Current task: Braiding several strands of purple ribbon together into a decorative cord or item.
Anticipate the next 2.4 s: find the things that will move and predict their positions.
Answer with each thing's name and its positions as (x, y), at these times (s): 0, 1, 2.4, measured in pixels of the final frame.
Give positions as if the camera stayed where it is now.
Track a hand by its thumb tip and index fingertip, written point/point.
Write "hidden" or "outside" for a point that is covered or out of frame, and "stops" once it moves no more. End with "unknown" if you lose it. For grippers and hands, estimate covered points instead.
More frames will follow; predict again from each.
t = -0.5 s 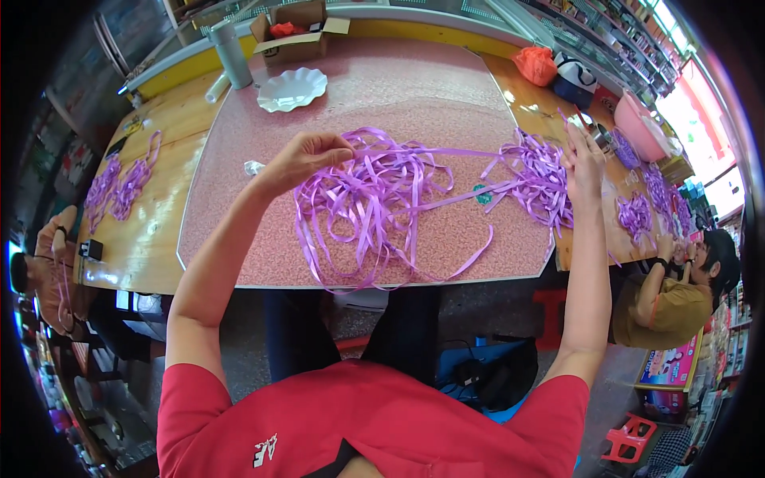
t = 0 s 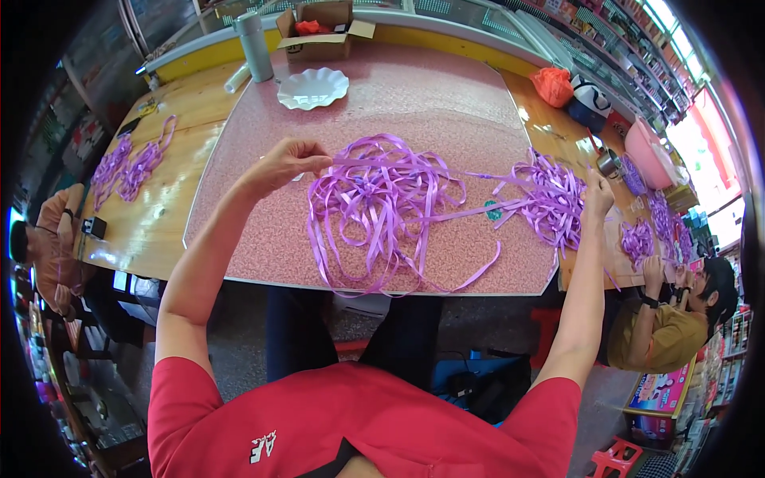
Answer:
left hand: (335, 163)/(335, 166) (371, 182)/(376, 191) (381, 208)/(381, 203)
right hand: (592, 169)/(589, 170) (385, 196)/(384, 186) (396, 198)/(393, 208)

